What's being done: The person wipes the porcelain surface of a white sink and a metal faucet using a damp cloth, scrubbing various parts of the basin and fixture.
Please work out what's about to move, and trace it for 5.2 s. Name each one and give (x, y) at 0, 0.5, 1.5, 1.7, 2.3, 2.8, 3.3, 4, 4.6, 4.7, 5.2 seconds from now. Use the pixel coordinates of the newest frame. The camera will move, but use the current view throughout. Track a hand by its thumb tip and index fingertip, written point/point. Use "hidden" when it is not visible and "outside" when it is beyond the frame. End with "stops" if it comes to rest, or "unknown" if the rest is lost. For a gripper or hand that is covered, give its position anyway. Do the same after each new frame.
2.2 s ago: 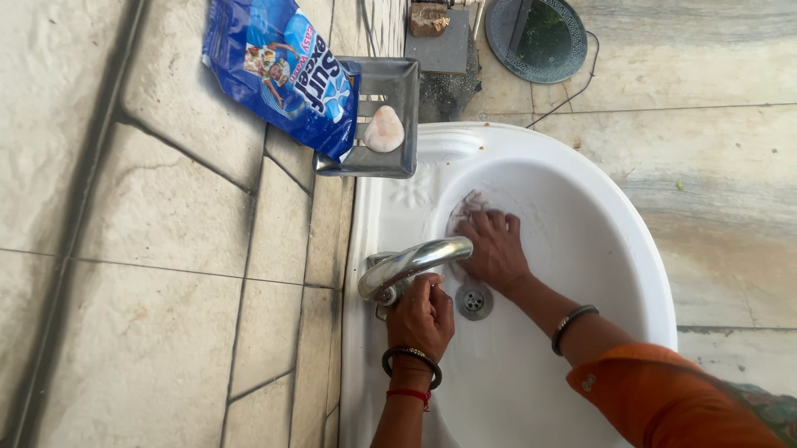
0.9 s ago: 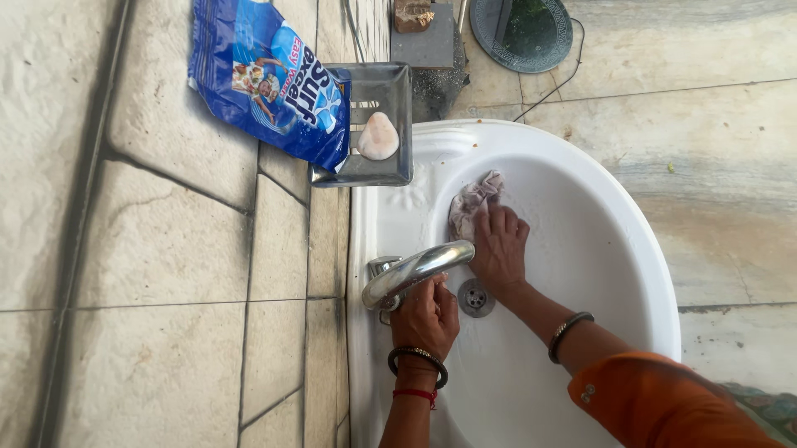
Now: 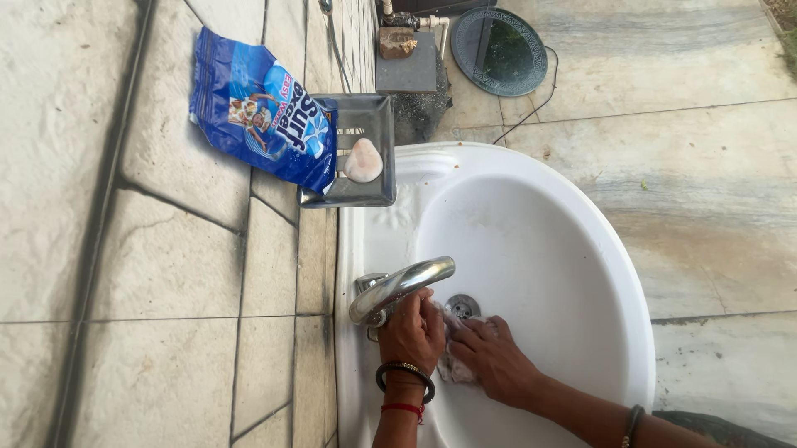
damp pinkish-white cloth: (455, 348) (463, 332) (466, 223) (462, 377) (506, 414) (498, 342) (476, 205) (495, 357) (519, 289) (489, 363) (518, 256)
right hand: (475, 363)/(451, 347) (483, 347)/(465, 318) (485, 244)/(476, 218) (486, 393)/(452, 361) (513, 424)/(482, 390) (509, 372)/(505, 326) (463, 229)/(480, 200) (503, 379)/(502, 340) (520, 324)/(506, 291) (490, 385)/(476, 353) (511, 281)/(497, 255)

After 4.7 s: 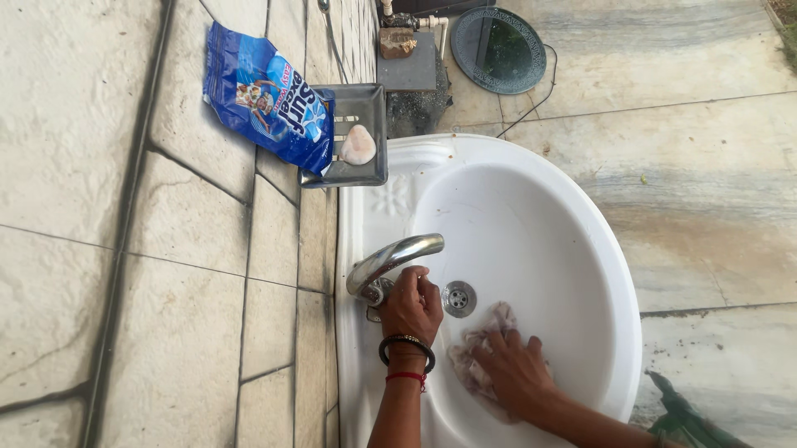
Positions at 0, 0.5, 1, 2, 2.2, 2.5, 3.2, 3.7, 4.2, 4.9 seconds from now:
damp pinkish-white cloth: (486, 353) (515, 248) (465, 320) (488, 351) (456, 365) (503, 389) (451, 375) (427, 279) (404, 195) (382, 228)
left hand: (425, 277)/(424, 271) (422, 281)/(421, 274) (424, 273)/(424, 268) (440, 323)/(432, 287) (451, 325)/(432, 287) (453, 328)/(430, 290) (465, 338)/(421, 287) (455, 337)/(409, 293) (443, 329)/(401, 303) (440, 320)/(401, 298)
right hand: (486, 375)/(473, 344) (508, 273)/(494, 248) (464, 347)/(459, 310) (480, 374)/(485, 328) (441, 352)/(453, 333) (483, 394)/(487, 358) (443, 358)/(444, 330) (426, 282)/(430, 253) (402, 221)/(401, 194) (385, 247)/(379, 228)

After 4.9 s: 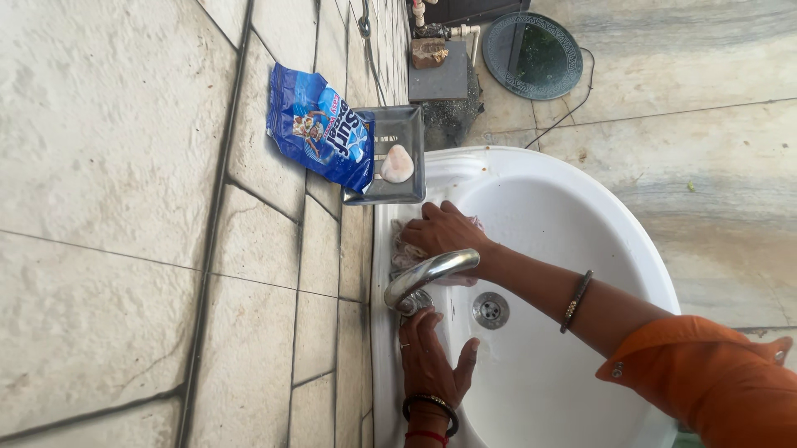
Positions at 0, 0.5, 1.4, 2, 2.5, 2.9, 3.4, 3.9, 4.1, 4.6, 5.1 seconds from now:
damp pinkish-white cloth: (417, 248) (418, 231) (410, 212) (411, 249) (419, 238) (414, 218) (415, 208) (422, 258) (421, 207) (416, 259) (416, 242)
left hand: (477, 337)/(437, 315) (479, 335)/(442, 316) (475, 333)/(445, 320) (475, 335)/(449, 323) (473, 333)/(450, 324) stops
right hand: (421, 265)/(415, 247) (413, 226)/(407, 214) (418, 225)/(411, 199) (427, 268)/(419, 242) (422, 248)/(411, 223) (413, 231)/(414, 213) (415, 232)/(419, 210) (429, 267)/(420, 241) (420, 226)/(413, 201) (427, 271)/(424, 250) (432, 266)/(411, 239)

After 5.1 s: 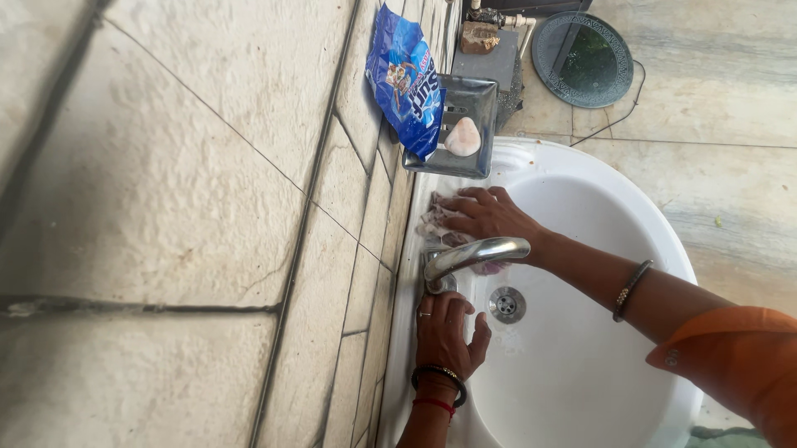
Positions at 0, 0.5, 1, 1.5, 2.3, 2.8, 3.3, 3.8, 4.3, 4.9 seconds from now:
damp pinkish-white cloth: (445, 224) (453, 190) (436, 202) (441, 236) (444, 202) (432, 229) (445, 225) (462, 191) (442, 230) (496, 183)
left hand: (482, 317)/(470, 314) (482, 319)/(470, 310) (495, 327)/(484, 303) (497, 321)/(485, 302) (498, 320)/(486, 303) (495, 314)/(481, 306) (485, 318)/(476, 314) (484, 319)/(477, 316) stops
right hand: (457, 250)/(441, 220) (444, 209)/(451, 182) (439, 226)/(447, 200) (448, 244)/(440, 222) (446, 221)/(440, 200) (440, 242)/(438, 218) (449, 236)/(445, 207) (447, 211)/(456, 188) (434, 222)/(441, 200) (494, 132)/(490, 130)

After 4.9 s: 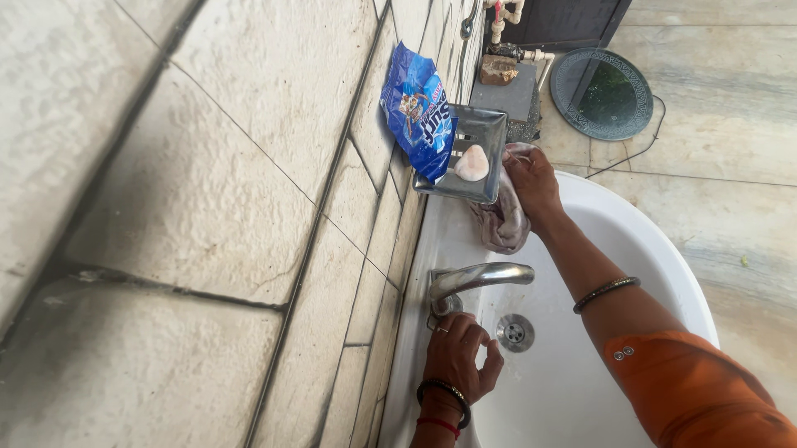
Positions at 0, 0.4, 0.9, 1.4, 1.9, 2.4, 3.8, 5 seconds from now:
damp pinkish-white cloth: (504, 209) (451, 228) (457, 247) (455, 233) (461, 239) (447, 255) (469, 214) (522, 178)
right hand: (503, 161)/(500, 159) (454, 274)/(452, 226) (470, 280)/(457, 255) (463, 249)/(455, 232) (457, 242)/(454, 222) (465, 279)/(451, 252) (469, 241)/(465, 221) (465, 196)/(500, 165)

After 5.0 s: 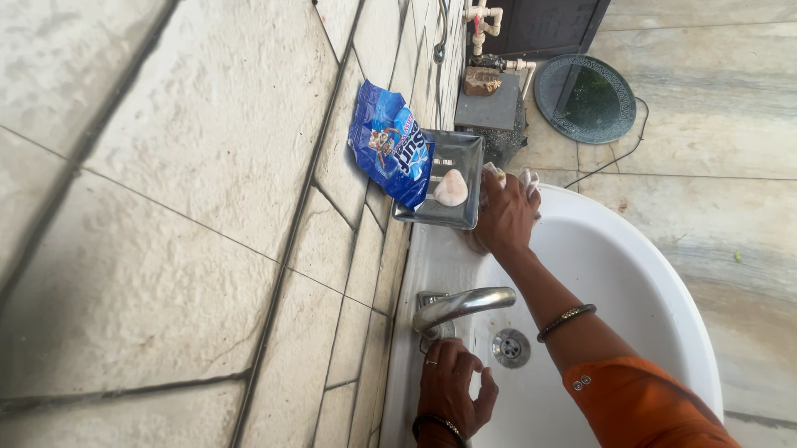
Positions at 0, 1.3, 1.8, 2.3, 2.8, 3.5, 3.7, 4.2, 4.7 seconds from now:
damp pinkish-white cloth: (508, 189) (461, 240) (456, 268) (448, 352) outside (455, 368) (459, 427) (465, 350) (506, 347)
left hand: (483, 371)/(473, 367) (482, 366)/(472, 364) (455, 354)/(460, 354) (423, 380)/(429, 365) (420, 365)/(431, 347) (414, 360)/(427, 347) (421, 364)/(431, 352) (446, 370)/(442, 350) (455, 371)/(458, 357)
right hand: (452, 210)/(485, 177) (445, 254)/(443, 236) (442, 289)/(452, 280) (438, 380)/(443, 359) outside (448, 385)/(447, 365) outside/(443, 445) (453, 357)/(452, 332) (503, 336)/(514, 309)

